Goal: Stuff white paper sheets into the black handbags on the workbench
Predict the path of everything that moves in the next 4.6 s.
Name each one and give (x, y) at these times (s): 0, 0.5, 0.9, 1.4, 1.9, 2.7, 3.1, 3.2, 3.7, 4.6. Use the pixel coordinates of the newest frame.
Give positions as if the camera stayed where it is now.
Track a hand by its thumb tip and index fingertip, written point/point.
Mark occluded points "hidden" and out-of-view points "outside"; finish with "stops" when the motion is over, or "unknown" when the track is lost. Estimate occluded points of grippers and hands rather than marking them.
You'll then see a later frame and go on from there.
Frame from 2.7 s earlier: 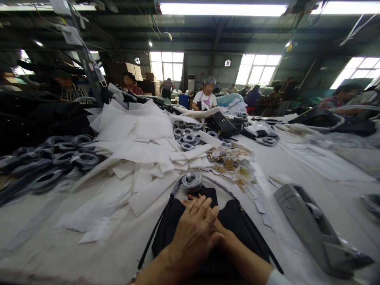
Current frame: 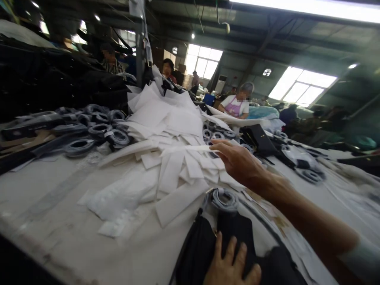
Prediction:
black handbag: (236, 249) outside outside outside outside outside outside outside outside (234, 266)
thin white paper sheet: (184, 148) (263, 278) outside outside outside outside (252, 284) (252, 284) outside (248, 278)
left hand: outside/(263, 266) outside (213, 277)/(223, 266) outside outside outside outside outside outside outside/(245, 255)
right hand: (219, 156)/(208, 150) outside/(241, 279) outside outside outside outside outside outside outside (242, 221)/(237, 225)

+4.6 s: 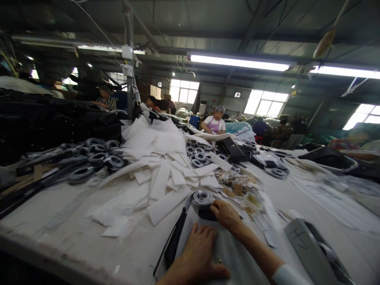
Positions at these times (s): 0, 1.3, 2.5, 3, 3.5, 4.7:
black handbag: (211, 245) (220, 263) (216, 242) (216, 238) (217, 250) (217, 266)
thin white paper sheet: (220, 249) (224, 269) (221, 249) (214, 252) (226, 255) (212, 255)
left hand: (231, 279)/(218, 235) (207, 225)/(206, 226) (220, 232)/(210, 228) (222, 232)/(219, 224) (209, 231)/(209, 226) outside/(233, 273)
right hand: (215, 210)/(212, 214) (211, 222)/(218, 236) (218, 219)/(221, 206) unknown

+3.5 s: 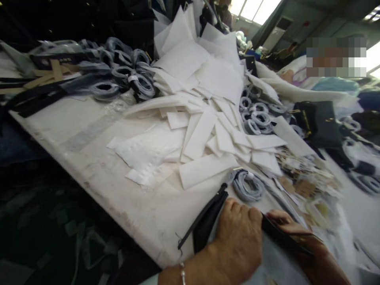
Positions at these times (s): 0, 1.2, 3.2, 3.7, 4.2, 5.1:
black handbag: (252, 245) (251, 266) (244, 229) (249, 255) stops
thin white paper sheet: (264, 257) (243, 240) stops
white foam strip: (208, 169) (208, 169) (208, 169) (201, 161) outside outside
left hand: (255, 230)/(256, 224) outside unknown
right hand: (306, 239)/(275, 233) outside/(268, 257) (254, 238)/(252, 241) (200, 163)/(197, 156) outside/(271, 270) outside/(264, 269)

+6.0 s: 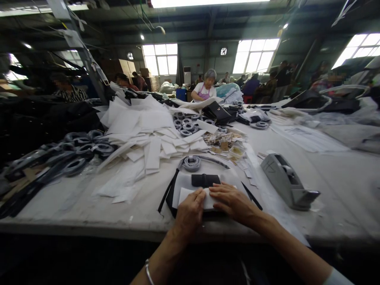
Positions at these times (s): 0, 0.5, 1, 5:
left hand: (200, 201)/(206, 193) (214, 213)/(211, 195) (211, 213)/(211, 194) (201, 206)/(212, 194)
right hand: (214, 204)/(206, 195) (215, 207)/(208, 200) (215, 205)/(208, 195) (281, 208)/(277, 208)

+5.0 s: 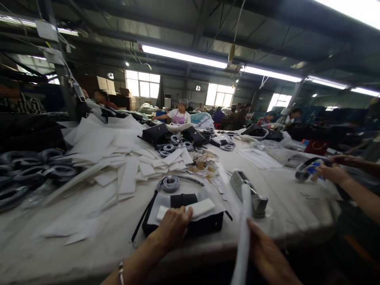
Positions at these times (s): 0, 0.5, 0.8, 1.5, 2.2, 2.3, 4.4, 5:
black handbag: (184, 217) (187, 218) (184, 217) (185, 218) (183, 212) (183, 211) (176, 202) (171, 194)
thin white paper sheet: (184, 207) (188, 205) (185, 209) (187, 211) (184, 206) (183, 204) (168, 194) (163, 186)
white foam strip: (186, 211) (192, 209) (187, 213) (189, 216) (185, 213) (185, 210) (162, 201) (155, 193)
plastic-wrapped strap: (244, 236) outside outside hidden hidden hidden (137, 206) (137, 206)
left hand: (180, 227)/(191, 213) (186, 226)/(189, 215) (183, 228)/(192, 212) (187, 229)/(193, 214) (188, 225)/(191, 212) (188, 224)/(191, 210) (159, 216)/(166, 198) (160, 206)/(158, 193)
right hand: (245, 216)/(243, 217) (190, 226)/(186, 232) (189, 234)/(191, 251) (210, 225)/(199, 217) (201, 226)/(192, 214) (199, 225)/(192, 212) (230, 192)/(227, 193) (202, 212)/(201, 214)

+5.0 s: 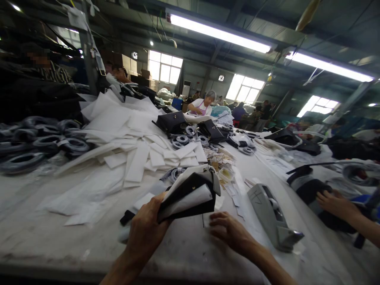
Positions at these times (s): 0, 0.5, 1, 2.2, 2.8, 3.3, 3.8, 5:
black handbag: (181, 196) (181, 194) (179, 192) (185, 219) (188, 220) stops
thin white paper sheet: (173, 184) (172, 180) (171, 178) (186, 215) (188, 216) (189, 213) stops
white foam strip: (163, 192) (161, 189) (163, 187) (187, 222) (189, 222) (189, 218) (189, 218) hidden
small translucent wrapper: (209, 220) (192, 221) (219, 173) (210, 251) (194, 189) (206, 177) (213, 195) hidden
left hand: (167, 210)/(167, 194) (165, 208)/(164, 192) (164, 206)/(163, 191) (188, 237)/(194, 222) (187, 237)/(195, 222) (188, 231)/(196, 218) (188, 231)/(196, 220) unknown
right hand: (214, 225)/(211, 226) (196, 221)/(192, 210) (217, 177)/(219, 169) (219, 256)/(216, 260) (201, 195)/(192, 189) (204, 179)/(204, 182) (213, 194)/(211, 196) unknown

